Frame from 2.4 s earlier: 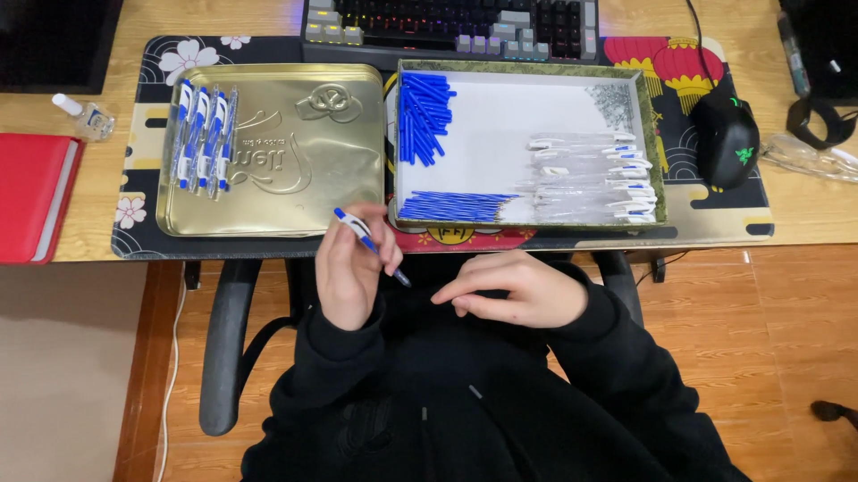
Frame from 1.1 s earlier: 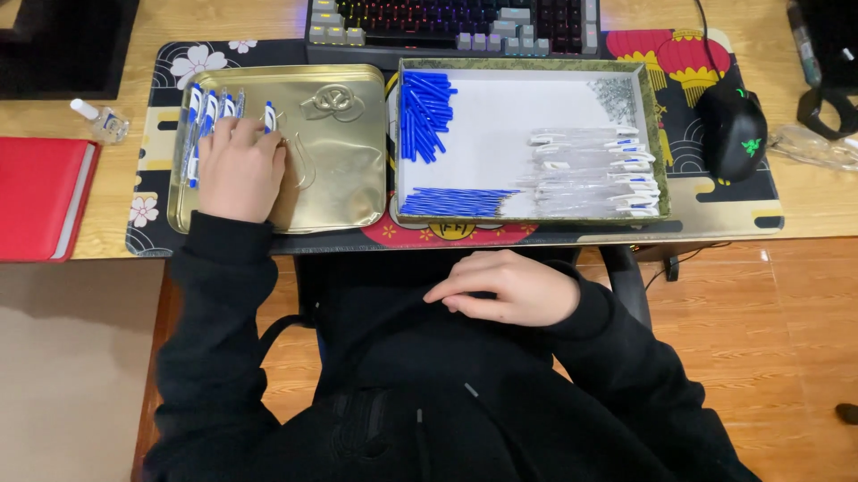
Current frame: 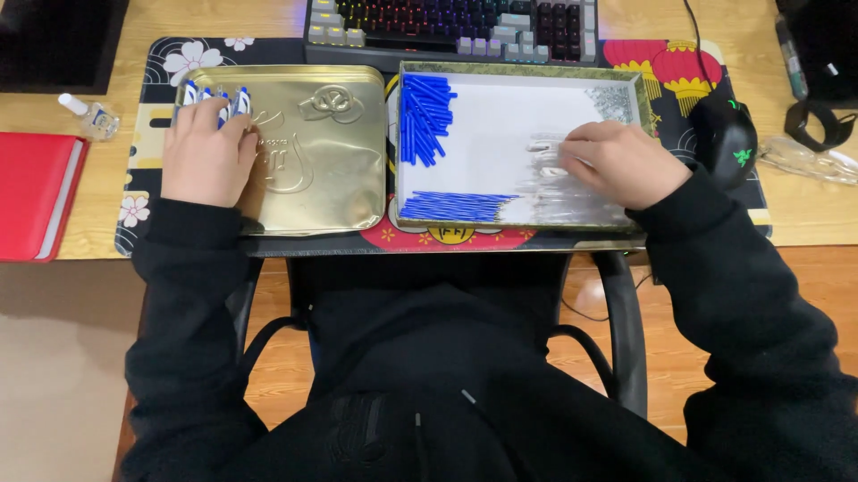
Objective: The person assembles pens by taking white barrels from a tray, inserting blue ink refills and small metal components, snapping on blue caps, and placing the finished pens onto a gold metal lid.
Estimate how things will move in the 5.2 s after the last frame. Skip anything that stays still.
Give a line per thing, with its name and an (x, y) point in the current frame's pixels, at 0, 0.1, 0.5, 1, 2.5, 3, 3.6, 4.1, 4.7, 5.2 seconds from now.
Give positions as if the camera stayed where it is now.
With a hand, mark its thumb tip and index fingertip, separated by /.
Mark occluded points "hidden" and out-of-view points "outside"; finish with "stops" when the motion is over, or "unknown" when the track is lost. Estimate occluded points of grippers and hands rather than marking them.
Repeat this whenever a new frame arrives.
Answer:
blue and white retractable pen: (240, 110) (240, 111) (225, 138) stops
clear pen barrel with white clip: hidden hidden hidden (497, 191) (482, 243) (481, 244) (432, 270) (433, 244) (435, 251) (432, 252)
small metal spring: hidden hidden hidden hidden hidden hidden (580, 91) (452, 236) hidden hidden
left hand: (253, 135)/(246, 120) (254, 135)/(246, 119) (294, 154)/(295, 135) (453, 252)/(456, 224) (444, 253)/(443, 239) (443, 255)/(442, 241) (439, 271)/(436, 259) (442, 247)/(447, 225) (450, 251)/(449, 233) (446, 251)/(447, 233)
right hand: (561, 163)/(561, 154) (565, 159)/(564, 156) (572, 157)/(572, 152) (495, 205)/(480, 189) (600, 111)/(602, 110) (600, 110)/(598, 104) (587, 95)/(572, 93) (462, 232)/(439, 231) (458, 233)/(443, 231) (452, 236)/(441, 232)

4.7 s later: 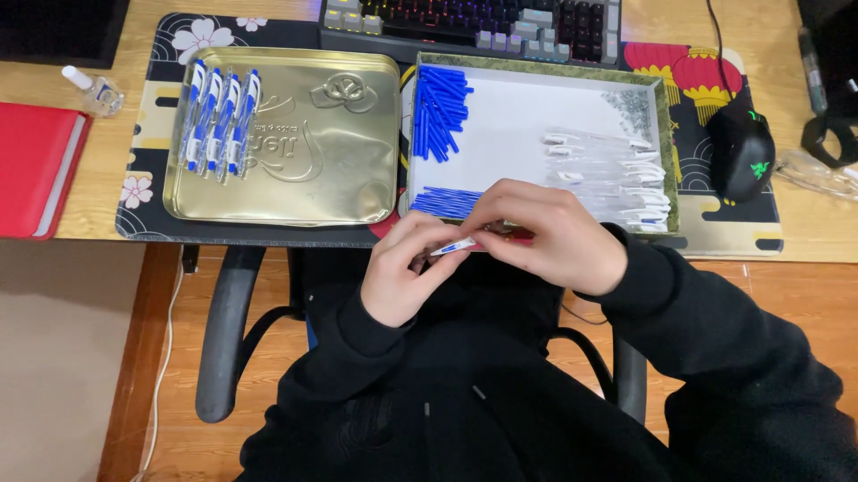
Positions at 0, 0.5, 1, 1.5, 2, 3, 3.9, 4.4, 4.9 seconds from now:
clear pen barrel with white clip: (449, 249) (446, 249) (446, 245) (425, 234) (424, 234) (421, 237) (414, 244) (417, 241) (423, 244)
thin blue ink refill: hidden hidden hidden hidden hidden (485, 162) (489, 191) hidden hidden
left hand: (464, 250)/(464, 231) (460, 249)/(462, 231) (458, 248)/(459, 232) (439, 232)/(441, 211) (440, 236)/(447, 208) (437, 234)/(447, 210) (441, 234)/(445, 228) (441, 231)/(450, 210) (448, 241)/(456, 222)
right hand: (476, 232)/(461, 230) (469, 235)/(459, 230) (457, 250)/(455, 225) (458, 201)/(460, 181) (463, 199)/(464, 194) (489, 166)/(485, 115) (509, 181)/(539, 153) (484, 154)/(475, 153) (457, 143)/(457, 132)

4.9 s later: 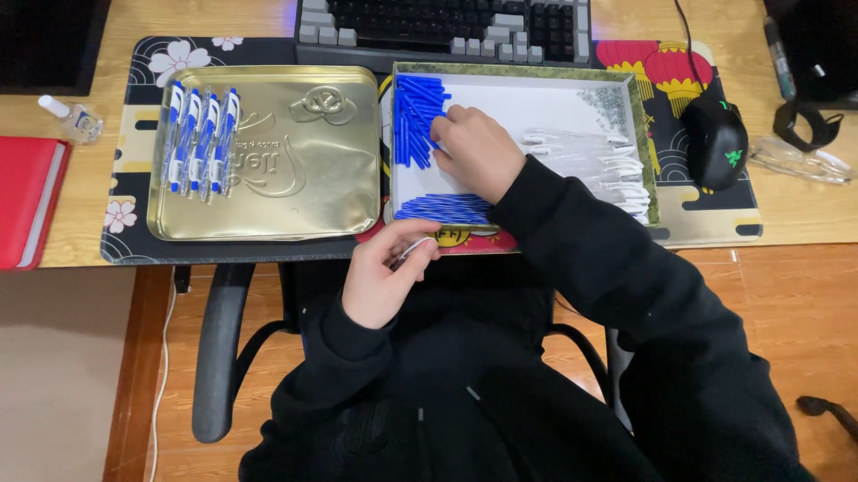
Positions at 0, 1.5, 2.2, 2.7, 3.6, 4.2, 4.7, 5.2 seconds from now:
clear pen barrel with white clip: (409, 250) (422, 256) (435, 268) (431, 267) (433, 272) (410, 246) (399, 275) (397, 273)
blue plastic pen cap: hidden (483, 238) (470, 260) (473, 249) (462, 265) (415, 230) (390, 252) (383, 226)
left hand: (434, 246)/(441, 227) (444, 250)/(454, 235) (460, 266)/(468, 254) (460, 262)/(467, 249) (462, 268)/(466, 254) (418, 232)/(430, 236) (394, 229)/(399, 270) (387, 223)/(402, 260)
right hand: (439, 149)/(439, 137) (489, 240)/(472, 227) (487, 259)/(472, 261) (488, 248)/(485, 236) (470, 266)/(471, 266) (481, 260)/(464, 208) (505, 236)/(495, 181) (497, 236)/(484, 192)

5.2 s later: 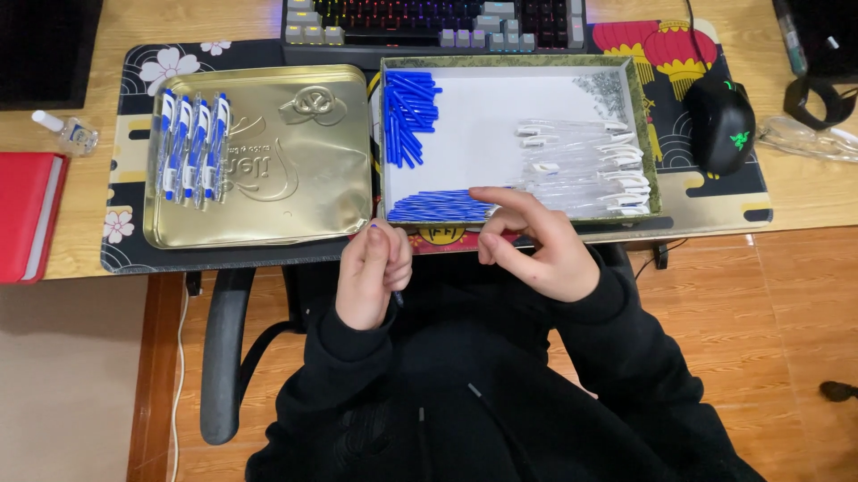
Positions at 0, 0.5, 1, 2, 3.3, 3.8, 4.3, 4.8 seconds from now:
clear pen barrel with white clip: (389, 274) (388, 275) (386, 272) (351, 256) (267, 150) (235, 145) (231, 138) (237, 145)
blue plastic pen cap: (373, 228) (370, 234) (367, 239) (323, 216) hidden hidden hidden hidden
left hand: (376, 225)/(393, 262) (378, 230)/(383, 269) (355, 226)/(379, 269) (316, 220)/(352, 221) (270, 178)/(260, 173) (256, 178)/(237, 168) (244, 175)/(232, 168) (268, 188)/(261, 166)
right hand: (487, 235)/(471, 191) (481, 240)/(462, 199) (478, 245)/(454, 219) (473, 251)/(450, 226) (472, 255)/(448, 238) (470, 260)/(445, 243) (484, 261)/(463, 240) (542, 210)/(538, 198)

